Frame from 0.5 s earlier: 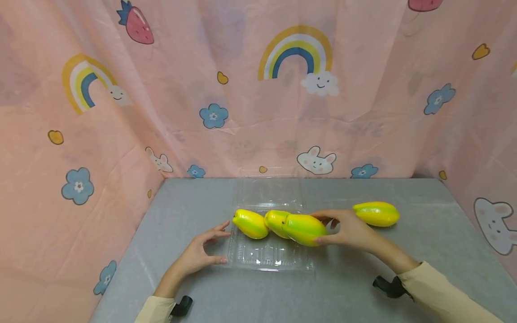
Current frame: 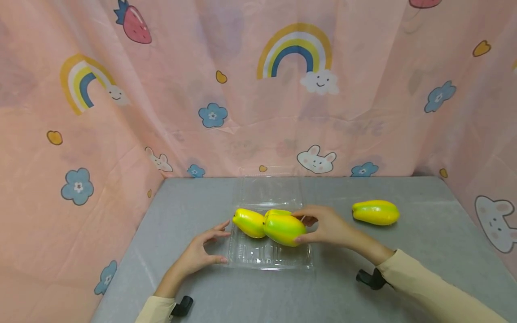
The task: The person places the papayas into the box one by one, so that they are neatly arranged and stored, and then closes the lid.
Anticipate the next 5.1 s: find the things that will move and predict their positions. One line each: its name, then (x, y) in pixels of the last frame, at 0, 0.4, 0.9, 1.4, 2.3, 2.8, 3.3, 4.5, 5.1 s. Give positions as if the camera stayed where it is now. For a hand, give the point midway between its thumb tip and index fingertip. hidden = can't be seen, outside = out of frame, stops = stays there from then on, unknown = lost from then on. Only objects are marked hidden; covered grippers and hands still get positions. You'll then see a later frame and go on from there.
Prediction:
yellow-green papaya: (284, 230) (270, 229) (249, 229) (242, 235) (241, 246) (242, 246) (243, 247) stops
right hand: (298, 227) (285, 226) (265, 226) (258, 233) (254, 243) (255, 245) (257, 244) (258, 242) (272, 239)

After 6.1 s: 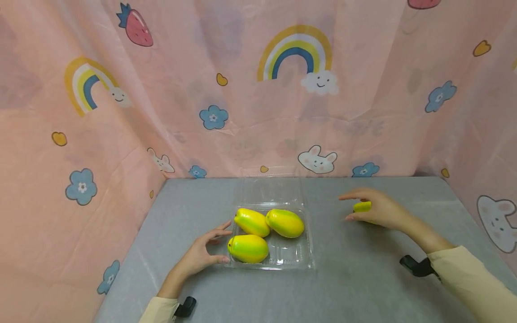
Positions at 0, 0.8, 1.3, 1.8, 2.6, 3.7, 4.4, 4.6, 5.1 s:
yellow-green papaya: (364, 207) (377, 213) (378, 213) (379, 213) (373, 211) (334, 215) (311, 224) (306, 227) (291, 234)
right hand: (347, 207) (383, 207) (387, 208) (388, 207) (383, 207) (346, 211) (323, 221) (317, 224) (304, 230)

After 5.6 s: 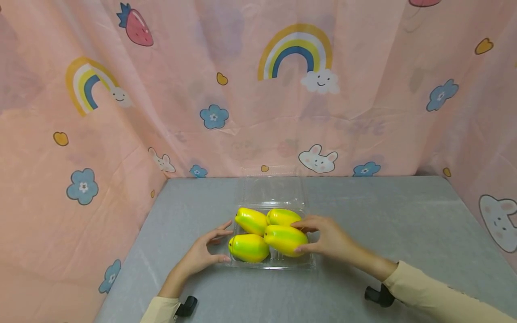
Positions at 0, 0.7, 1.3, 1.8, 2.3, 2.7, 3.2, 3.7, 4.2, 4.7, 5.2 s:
right hand: (298, 237) (295, 245) (296, 246) (296, 248) (298, 247) (303, 239) (317, 201) (314, 189) (312, 189) (311, 185) (313, 179)

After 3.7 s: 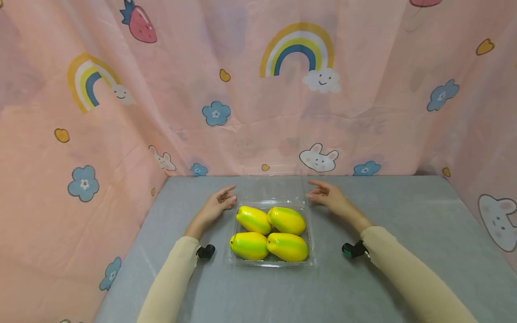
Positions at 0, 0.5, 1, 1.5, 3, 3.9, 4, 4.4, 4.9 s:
left hand: (244, 192) (246, 188) (247, 185) (244, 180) (234, 174) (232, 190) (234, 193) (239, 212) (241, 220)
right hand: (315, 188) (313, 187) (312, 184) (314, 178) (314, 171) (316, 191) (315, 196) (314, 214) (313, 223)

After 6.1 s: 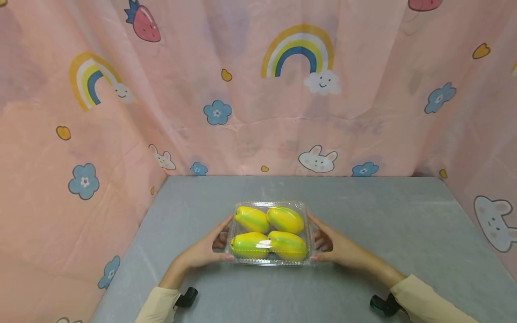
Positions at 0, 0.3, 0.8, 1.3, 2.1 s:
yellow-green papaya: (250, 246) (250, 246) (250, 246) (251, 245) (274, 216)
yellow-green papaya: (288, 246) (288, 246) (288, 246) (288, 245) (308, 216)
clear plastic clamshell box: (271, 233) (271, 234) (271, 234) (272, 234) (292, 205)
left hand: (240, 235) (242, 235) (241, 236) (241, 236) (264, 207)
right hand: (315, 234) (315, 235) (315, 236) (315, 237) (335, 208)

